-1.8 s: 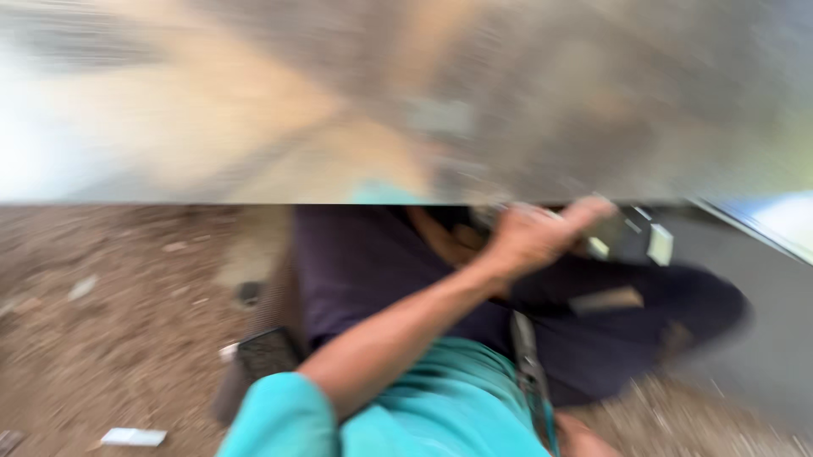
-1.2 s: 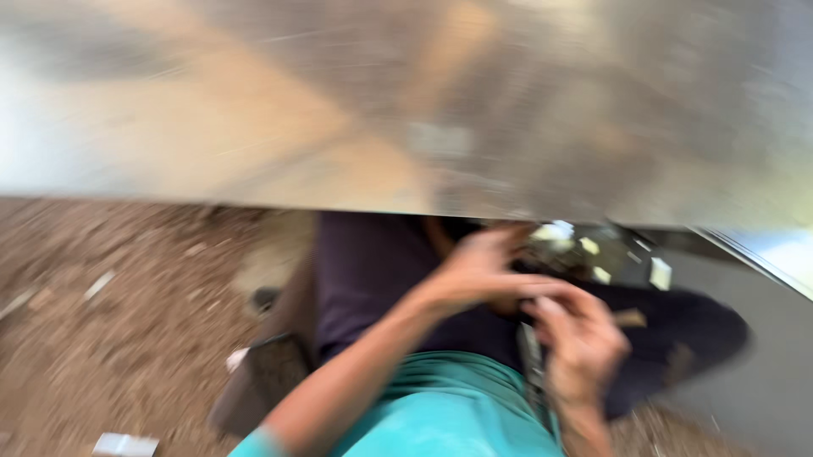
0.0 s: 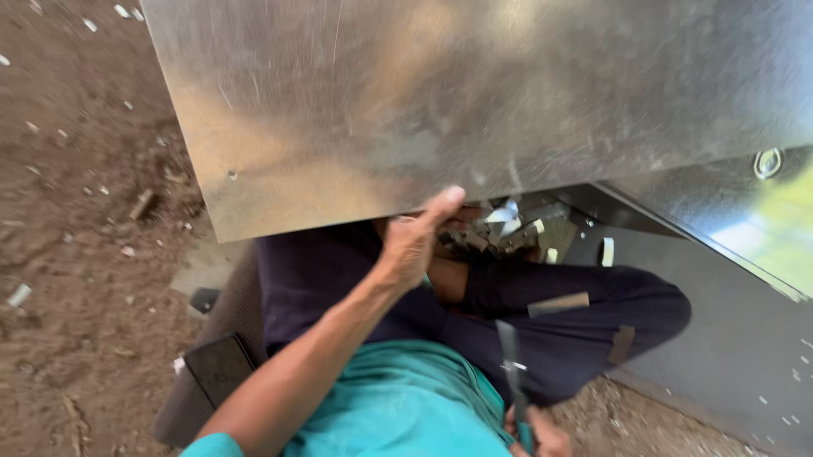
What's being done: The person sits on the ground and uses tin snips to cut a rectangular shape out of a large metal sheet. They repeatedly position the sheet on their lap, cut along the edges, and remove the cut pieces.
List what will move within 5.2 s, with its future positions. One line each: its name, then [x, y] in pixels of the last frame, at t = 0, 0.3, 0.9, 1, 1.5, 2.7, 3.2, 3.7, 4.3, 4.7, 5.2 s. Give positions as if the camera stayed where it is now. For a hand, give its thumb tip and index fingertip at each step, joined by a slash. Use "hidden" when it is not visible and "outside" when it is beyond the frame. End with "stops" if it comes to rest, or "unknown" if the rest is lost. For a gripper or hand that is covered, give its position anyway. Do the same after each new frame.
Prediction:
large galvanized metal sheet: [457, 95] [468, 123] [432, 143] [431, 144] [393, 146] [363, 138] [381, 109] [396, 108] [444, 102] [462, 117] [459, 127]
tin snips with teal handles: [514, 383] [557, 329] [554, 271] [559, 263] [542, 266] [486, 395] stops
small dark metal marking piece: hidden hidden hidden hidden hidden hidden hidden hidden [621, 292] [540, 292] [659, 265]
left hand: [454, 196]/[461, 190] [458, 203]/[460, 199] [466, 209]/[476, 201] [467, 209]/[477, 201] [467, 211]/[468, 202] [522, 269]/[502, 237] [207, 111]/[177, 91] [193, 225]/[205, 221] [488, 224]/[479, 243] [539, 241]/[524, 253] [532, 228]/[521, 250]
right hand: [518, 434]/[513, 408] [556, 382]/[544, 354] [581, 333]/[560, 309] [583, 328]/[568, 308] [554, 331]/[541, 314] [506, 389]/[515, 374] [480, 238]/[482, 219] [486, 248]/[485, 244] [610, 296]/[627, 291] [578, 269]/[578, 265] [638, 271]/[632, 254]

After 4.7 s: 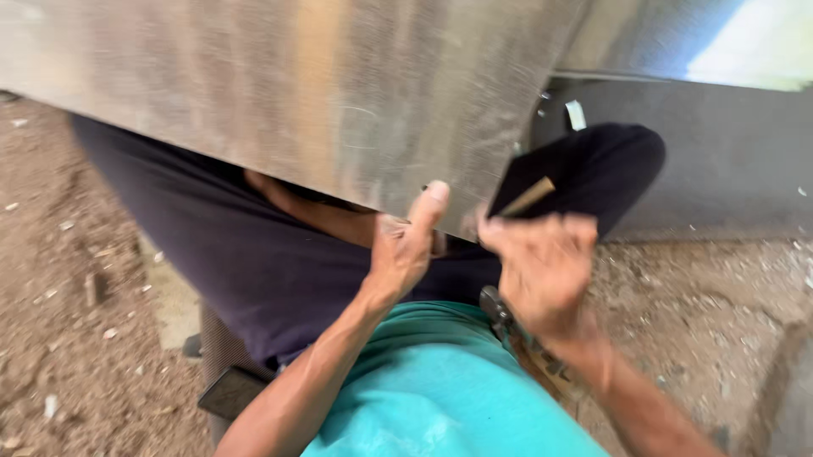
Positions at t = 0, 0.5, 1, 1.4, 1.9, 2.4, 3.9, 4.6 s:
large galvanized metal sheet: [318, 91] [320, 105] [343, 103] [315, 78] [450, 103] [487, 98] [487, 98] [511, 120]
tin snips with teal handles: [503, 320] [503, 320] [503, 320] [521, 320] [542, 320] [586, 326] [661, 323] [573, 251]
small dark metal marking piece: [480, 223] [574, 138] [511, 137] hidden hidden hidden hidden hidden
left hand: [448, 180]/[448, 192] [435, 171]/[442, 193] [442, 172]/[445, 187] [451, 179]/[454, 191] [463, 157]/[466, 161] [590, 272]/[589, 274] [697, 295]/[694, 320] [588, 180]/[585, 176]
right hand: [504, 182]/[503, 176] [556, 156]/[546, 139] [539, 137]/[537, 150] [542, 182]/[539, 174] [571, 349]/[605, 296] [584, 362]/[582, 345] [587, 376]/[585, 334] [564, 320]/[540, 281]

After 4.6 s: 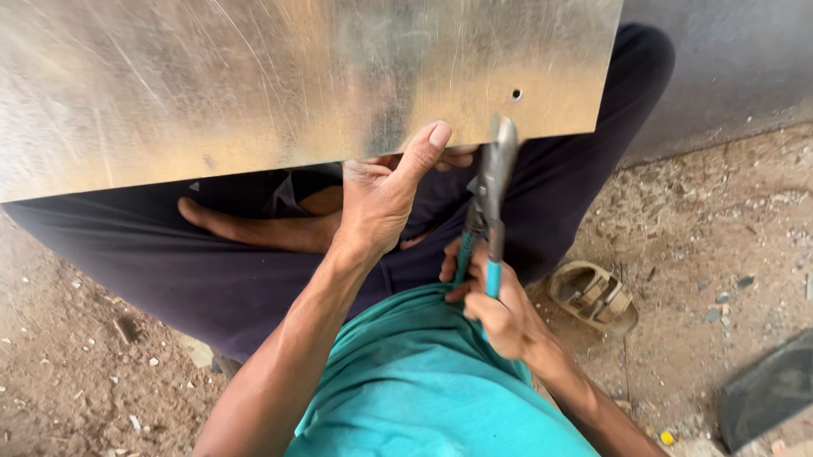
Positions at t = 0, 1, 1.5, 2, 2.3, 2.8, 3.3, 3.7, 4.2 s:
large galvanized metal sheet: [299, 83] [133, 121] outside outside outside outside outside outside outside
tin snips with teal handles: [488, 213] [418, 262] [165, 245] [154, 236] [139, 232] [172, 221] [255, 215] [78, 220] [45, 198]
rectangular metal offcut strip: hidden hidden hidden [67, 241] [82, 238] [92, 252] hidden hidden hidden
left hand: [440, 135]/[451, 127] [60, 203]/[84, 200] [56, 255]/[73, 245] [66, 255]/[88, 252] [79, 252]/[101, 251] [96, 266]/[104, 266] [28, 224]/[83, 247] outside outside
right hand: [471, 301]/[448, 257] [464, 300]/[446, 285] [286, 278]/[260, 250] [278, 263]/[263, 254] [260, 261]/[248, 251] [274, 243]/[276, 237] [356, 209]/[349, 217] [245, 202]/[228, 192] [197, 150]/[210, 144]

